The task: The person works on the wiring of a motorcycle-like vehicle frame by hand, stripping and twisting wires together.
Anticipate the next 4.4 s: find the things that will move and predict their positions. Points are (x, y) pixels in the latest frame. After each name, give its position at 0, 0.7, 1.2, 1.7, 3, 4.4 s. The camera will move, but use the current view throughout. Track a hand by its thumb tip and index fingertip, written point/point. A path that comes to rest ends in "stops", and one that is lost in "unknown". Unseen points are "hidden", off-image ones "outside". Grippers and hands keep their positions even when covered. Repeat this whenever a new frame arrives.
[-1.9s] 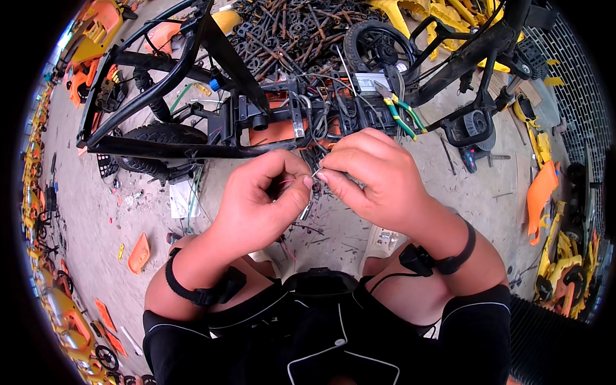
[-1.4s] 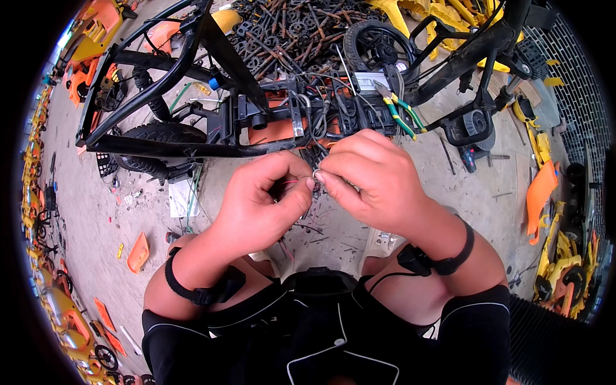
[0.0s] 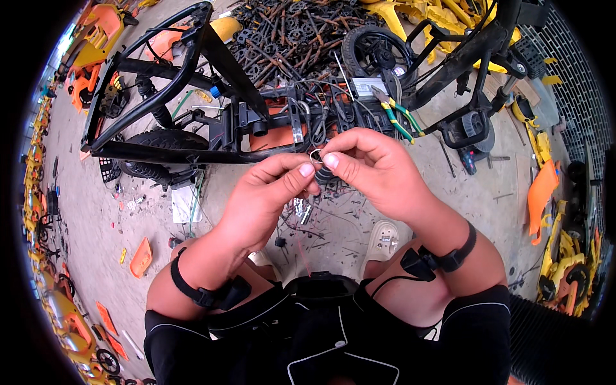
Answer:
left hand: (306, 168)/(314, 164) (307, 178)/(316, 183) (306, 175)/(312, 178) (313, 181)/(309, 180) (300, 161)/(306, 155) (307, 166)/(310, 158)
right hand: (330, 159)/(323, 155) (334, 172)/(322, 172) (326, 169)/(317, 171) (330, 169)/(331, 154) (311, 188)/(310, 179) (320, 180)/(321, 172)

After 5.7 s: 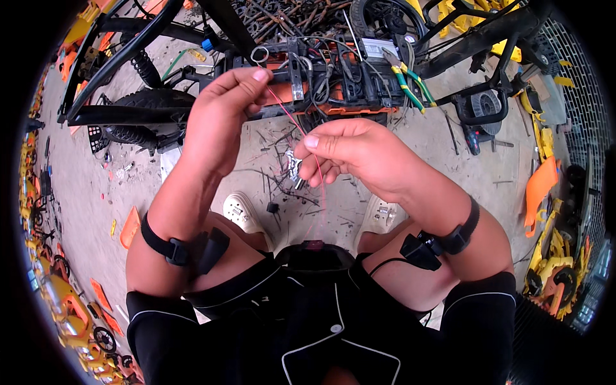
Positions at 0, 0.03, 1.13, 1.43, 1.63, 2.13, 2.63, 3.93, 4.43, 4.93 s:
thin red wire with a metal ring: (293, 119) (291, 118) (264, 123) (261, 125) (269, 122) (277, 123) (279, 120) (265, 133) (267, 125) (271, 119)
left hand: (260, 73)/(271, 76) (257, 71)/(268, 74) (213, 51)/(220, 53) (211, 51)/(218, 53) (225, 49)/(231, 51) (236, 56)/(244, 57) (231, 53)/(248, 53) (225, 47)/(236, 44) stops
right hand: (309, 139)/(298, 158) (308, 141)/(298, 160) (313, 190)/(307, 204) (313, 194)/(306, 207) (321, 198)/(318, 207) (330, 194)/(337, 192) (335, 196)/(338, 194) (304, 208)/(298, 222) (307, 199)/(302, 209) (315, 192)/(314, 193)

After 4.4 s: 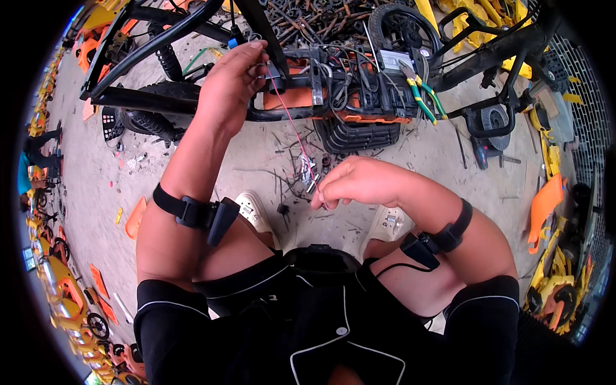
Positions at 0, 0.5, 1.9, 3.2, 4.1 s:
thin red wire with a metal ring: (292, 123) (295, 118) (343, 117) (340, 126) (337, 128)
left hand: (254, 45)/(264, 43) (255, 45)/(269, 45) (337, 123)/(341, 118) (334, 137)/(334, 130) (336, 140)/(334, 130)
right hand: (324, 197)/(318, 207) (331, 192)/(329, 193) (357, 117)/(342, 109) (362, 109)/(362, 134) (360, 112)/(359, 136)

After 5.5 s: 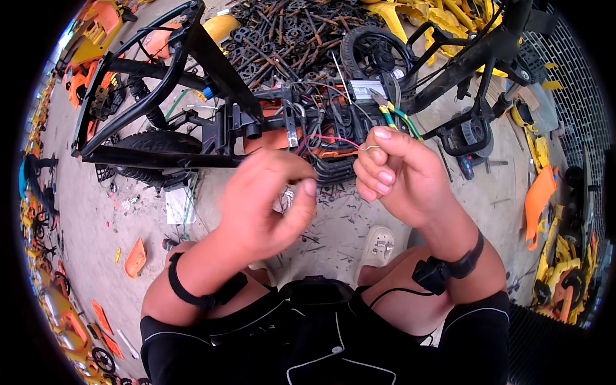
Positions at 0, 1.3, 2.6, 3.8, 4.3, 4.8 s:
thin red wire with a metal ring: (327, 138) (302, 167) (306, 182) (306, 177) (329, 152) (319, 175)
left hand: (306, 184)/(305, 166) (309, 191)/(307, 186) (291, 183)/(285, 186) (284, 173)/(276, 176) (265, 151)/(268, 138) (303, 181)/(308, 147)
right hand: (381, 128)/(383, 158) (332, 161)/(337, 187) (320, 165)/(326, 188) (323, 167)/(331, 190) (365, 136)/(375, 172) (341, 157)/(352, 184)

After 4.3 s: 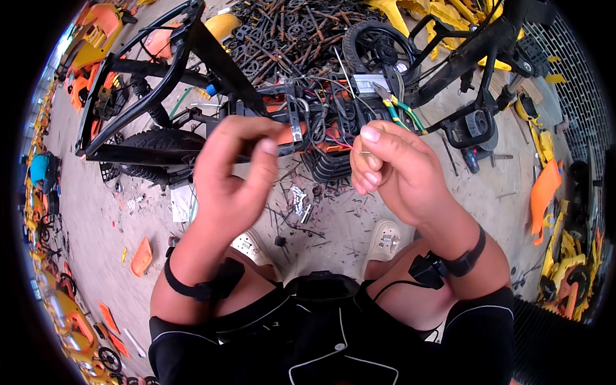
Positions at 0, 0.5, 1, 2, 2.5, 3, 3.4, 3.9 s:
thin red wire with a metal ring: (334, 143) (324, 167) (316, 168) (309, 169) (310, 171) (330, 144) (331, 133) (335, 138)
left hand: (270, 144)/(273, 131) (308, 173)/(312, 139) (305, 176)/(311, 149) (294, 172)/(291, 168) (293, 168)/(289, 165) (263, 127)/(275, 138) (316, 159)/(314, 153) (311, 157)/(322, 171)
right hand: (369, 127)/(380, 162) (345, 149)/(357, 175) (335, 151)/(350, 179) (319, 166)/(332, 187) (319, 183)/(334, 194) (355, 148)/(361, 173) (358, 132)/(361, 157) (364, 101)/(377, 121)

